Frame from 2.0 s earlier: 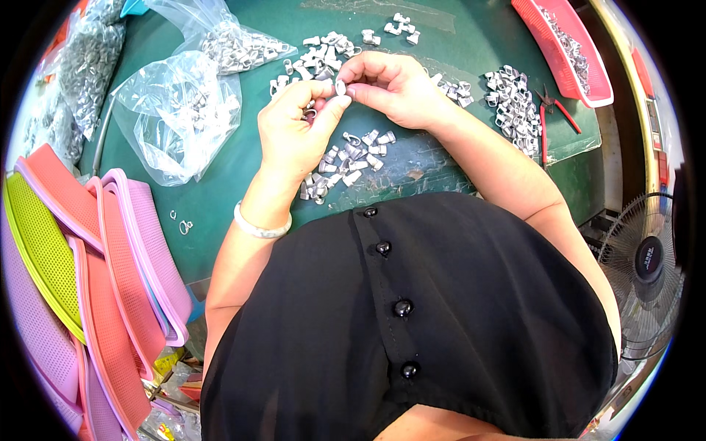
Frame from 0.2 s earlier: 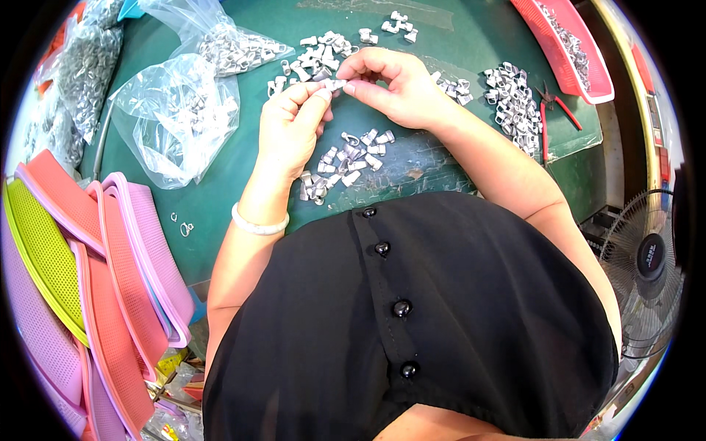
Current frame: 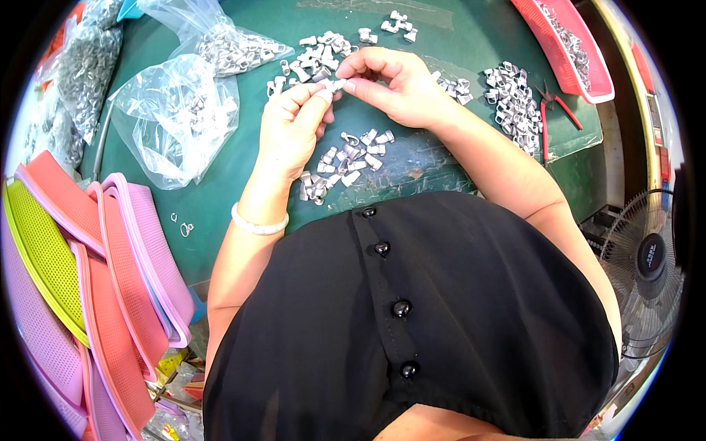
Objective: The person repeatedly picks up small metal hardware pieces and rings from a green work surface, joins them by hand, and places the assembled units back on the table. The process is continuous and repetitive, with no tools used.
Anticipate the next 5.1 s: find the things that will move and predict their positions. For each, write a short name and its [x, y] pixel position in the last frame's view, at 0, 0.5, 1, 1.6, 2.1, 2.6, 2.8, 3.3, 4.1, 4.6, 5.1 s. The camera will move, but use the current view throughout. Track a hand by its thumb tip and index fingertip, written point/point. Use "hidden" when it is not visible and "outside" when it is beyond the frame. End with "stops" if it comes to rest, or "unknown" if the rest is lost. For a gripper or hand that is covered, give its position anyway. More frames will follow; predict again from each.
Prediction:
left hand: [326, 93]/[338, 97] [326, 89]/[341, 102] [326, 90]/[342, 105] [326, 92]/[343, 104] [334, 94]/[338, 92] [334, 95]/[338, 93] [337, 97]/[338, 93] [336, 100]/[334, 88] [336, 99]/[334, 89] [336, 101]/[331, 87] [330, 99]/[323, 90]

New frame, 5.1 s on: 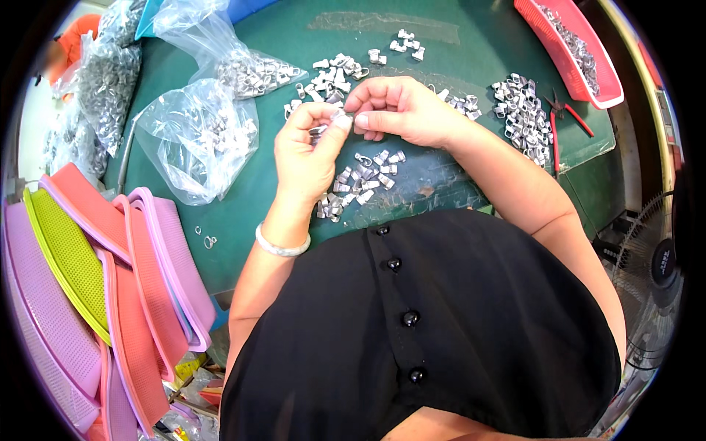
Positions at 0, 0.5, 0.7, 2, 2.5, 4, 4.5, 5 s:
small silver metal clasp: [343, 117] [175, 127] [195, 118] hidden hidden hidden hidden hidden
left hand: [343, 122]/[336, 113] [177, 127]/[172, 127] [196, 122]/[192, 117] [332, 110]/[337, 103] [327, 115]/[331, 108] [336, 123]/[337, 115] stops
right hand: [360, 120]/[348, 111] [367, 86]/[357, 71] [358, 96]/[347, 78] [349, 106]/[331, 82] [391, 77]/[386, 66] [432, 80]/[423, 71] [431, 108]/[432, 98] [429, 106]/[425, 93]

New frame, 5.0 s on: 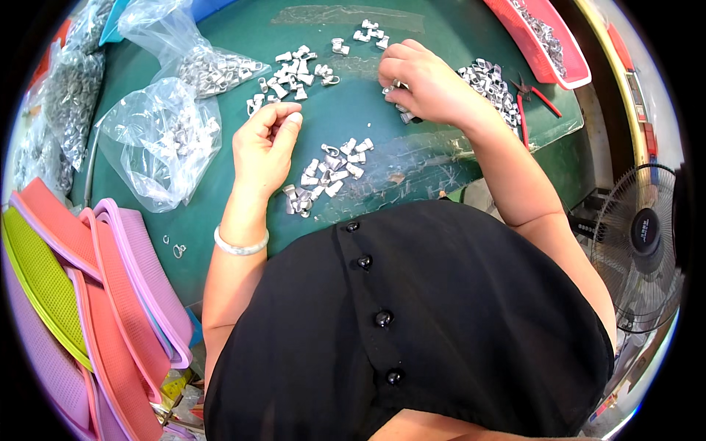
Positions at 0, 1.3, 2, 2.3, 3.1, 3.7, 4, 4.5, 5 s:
small silver metal clasp: hidden [401, 104] [401, 101] [398, 103] [329, 82] [323, 85] [326, 94] [321, 111] [316, 113]
right hand: [394, 94]/[390, 81] [414, 106]/[402, 99] [411, 108]/[398, 98] [410, 110]/[397, 99] [340, 85]/[334, 74] [330, 90]/[326, 79] [333, 95]/[329, 87] [325, 109]/[319, 109] [327, 108]/[319, 108]

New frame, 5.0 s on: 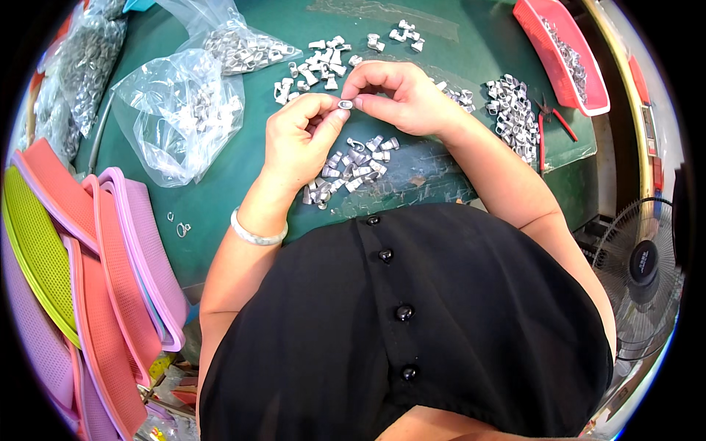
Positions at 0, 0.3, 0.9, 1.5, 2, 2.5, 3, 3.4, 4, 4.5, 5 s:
small silver metal clasp: [345, 105] [345, 105] [336, 105] [338, 106] [339, 108] [347, 112] [347, 110] [350, 110] [352, 112] [357, 126] hidden
small silver metal clasp: hidden hidden hidden [376, 169] [397, 131] [448, 98] hidden hidden hidden hidden hidden
left hand: [343, 115]/[341, 108] [344, 116]/[341, 108] [341, 114]/[326, 121] [341, 114]/[328, 123] [341, 117]/[327, 124] [346, 121]/[335, 125] [347, 118]/[340, 112] [348, 121]/[343, 112] [350, 121]/[345, 115] [359, 135]/[346, 131] [358, 136]/[344, 134]
right hand: [358, 101]/[349, 100] [359, 103]/[349, 100] [372, 140]/[367, 130] [387, 174]/[379, 160] [400, 140]/[390, 127] [454, 97]/[449, 81] [364, 116]/[353, 99] [366, 117]/[358, 103] [366, 117]/[358, 105] [376, 125]/[366, 110] [362, 71]/[358, 58]

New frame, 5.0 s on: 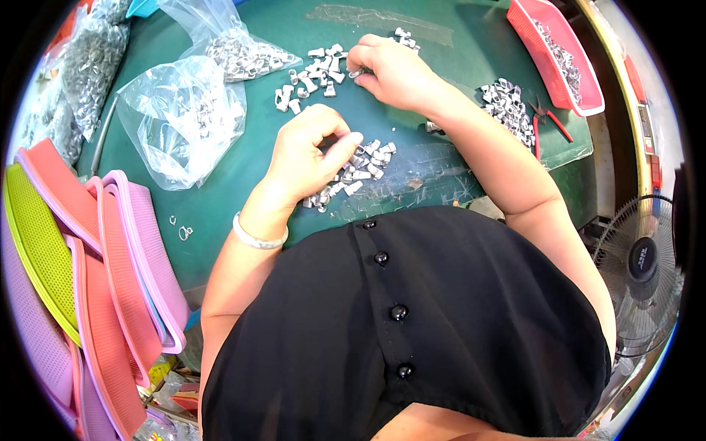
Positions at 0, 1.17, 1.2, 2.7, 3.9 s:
small silver metal clasp: [355, 73] [344, 107] [344, 107] [341, 100] hidden
left hand: [356, 141]/[342, 140] [340, 122]/[335, 111] stops
right hand: [360, 78]/[356, 66] [352, 113]/[345, 99] [353, 113]/[346, 99] [349, 110]/[341, 94] [385, 55]/[376, 41]

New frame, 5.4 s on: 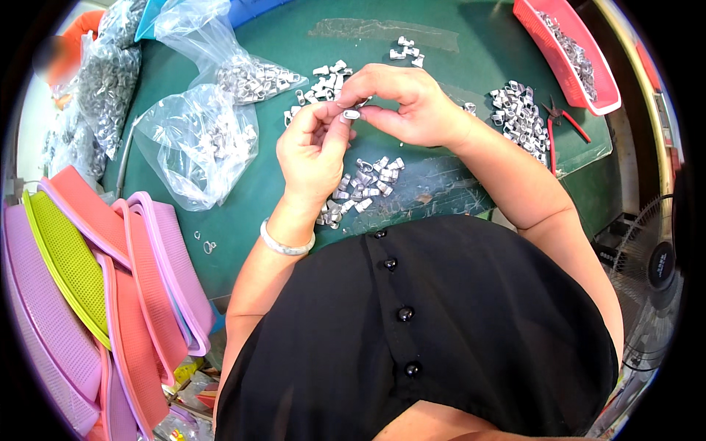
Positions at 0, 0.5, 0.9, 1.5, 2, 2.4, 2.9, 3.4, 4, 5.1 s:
left hand: [344, 116]/[342, 106] [344, 118]/[343, 112] [350, 124]/[346, 120] [360, 126]/[351, 124] [329, 110]/[343, 117] [322, 110]/[339, 115] [336, 113]/[341, 105] [338, 116]/[336, 92] [337, 114]/[333, 92] [343, 119]/[320, 86]
right hand: [365, 112]/[346, 101] [363, 115]/[342, 95] [366, 117]/[342, 98] [370, 117]/[340, 109] [359, 115]/[337, 91] [357, 114]/[338, 86] stops

